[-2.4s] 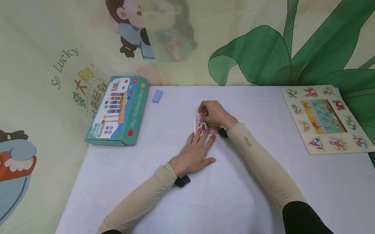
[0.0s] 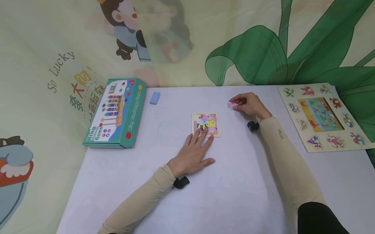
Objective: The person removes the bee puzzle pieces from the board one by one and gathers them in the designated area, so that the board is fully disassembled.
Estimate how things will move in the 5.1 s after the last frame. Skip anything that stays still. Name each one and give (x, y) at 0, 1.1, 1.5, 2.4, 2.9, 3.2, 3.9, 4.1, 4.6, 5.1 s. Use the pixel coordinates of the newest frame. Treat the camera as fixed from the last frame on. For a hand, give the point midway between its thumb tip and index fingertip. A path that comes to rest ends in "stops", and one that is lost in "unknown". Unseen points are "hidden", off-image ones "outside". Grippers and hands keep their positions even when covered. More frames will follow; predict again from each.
pink edge puzzle piece with tabs: (204, 118) (204, 118) (204, 118) (204, 116) (205, 116) (207, 112) (219, 107) (225, 105) (242, 102) (244, 104)
right hand: (233, 104) (201, 118) (200, 119) (201, 117) (202, 116) (203, 113) (218, 107) (225, 106) (242, 102) (243, 104)

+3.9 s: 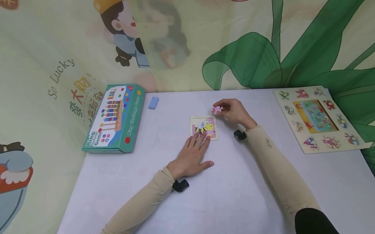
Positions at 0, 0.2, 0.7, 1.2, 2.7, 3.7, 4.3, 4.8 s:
pink edge puzzle piece with tabs: (217, 110) (223, 109) (238, 105) (240, 107) stops
pink corner puzzle piece with yellow patch: (210, 121) (210, 121) (210, 121) (210, 121) (210, 121) (211, 120) (211, 120) (228, 113)
right hand: (215, 110) (222, 109) (238, 105) (240, 107) (209, 123) (209, 121) (211, 121) (228, 111)

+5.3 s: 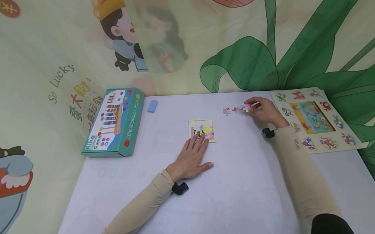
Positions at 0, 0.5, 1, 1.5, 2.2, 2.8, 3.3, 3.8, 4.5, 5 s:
bee tail puzzle piece: (195, 131) (195, 131) (195, 131) (195, 131) (195, 131) (195, 131) (195, 130) (197, 123) (217, 118) (226, 120)
right hand: (248, 107) (252, 108) (251, 109) (252, 107) (216, 116) (195, 129) (195, 130) (198, 121) (218, 119) (227, 119)

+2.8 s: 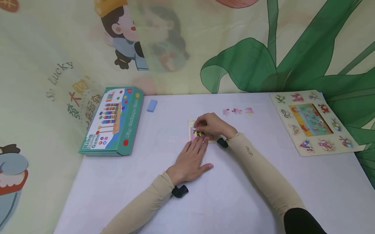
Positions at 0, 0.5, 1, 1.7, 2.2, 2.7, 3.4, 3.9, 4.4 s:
bee tail puzzle piece: (195, 132) (195, 130) (197, 123) (217, 119) (226, 120) stops
right hand: (195, 130) (195, 130) (198, 121) (218, 119) (227, 119) (230, 120) (230, 121) (214, 121) (203, 126)

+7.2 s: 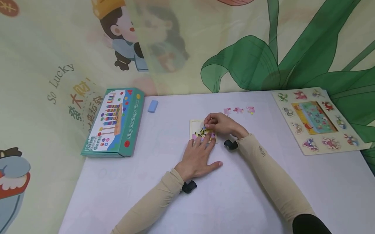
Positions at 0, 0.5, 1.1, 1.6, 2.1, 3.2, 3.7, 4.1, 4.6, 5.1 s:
bee wing and stripes puzzle piece: (205, 129) (215, 120) (228, 119) (241, 116) (244, 121) hidden (241, 120) stops
yellow bee face puzzle piece: (209, 131) (209, 131) (209, 131) (209, 131) (209, 131) (209, 131) (209, 131) (211, 130) (221, 118) (243, 113)
right hand: (205, 126) (214, 115) (228, 115) (243, 115) (245, 120) (216, 127) (212, 131) (213, 130) (223, 118) (244, 113)

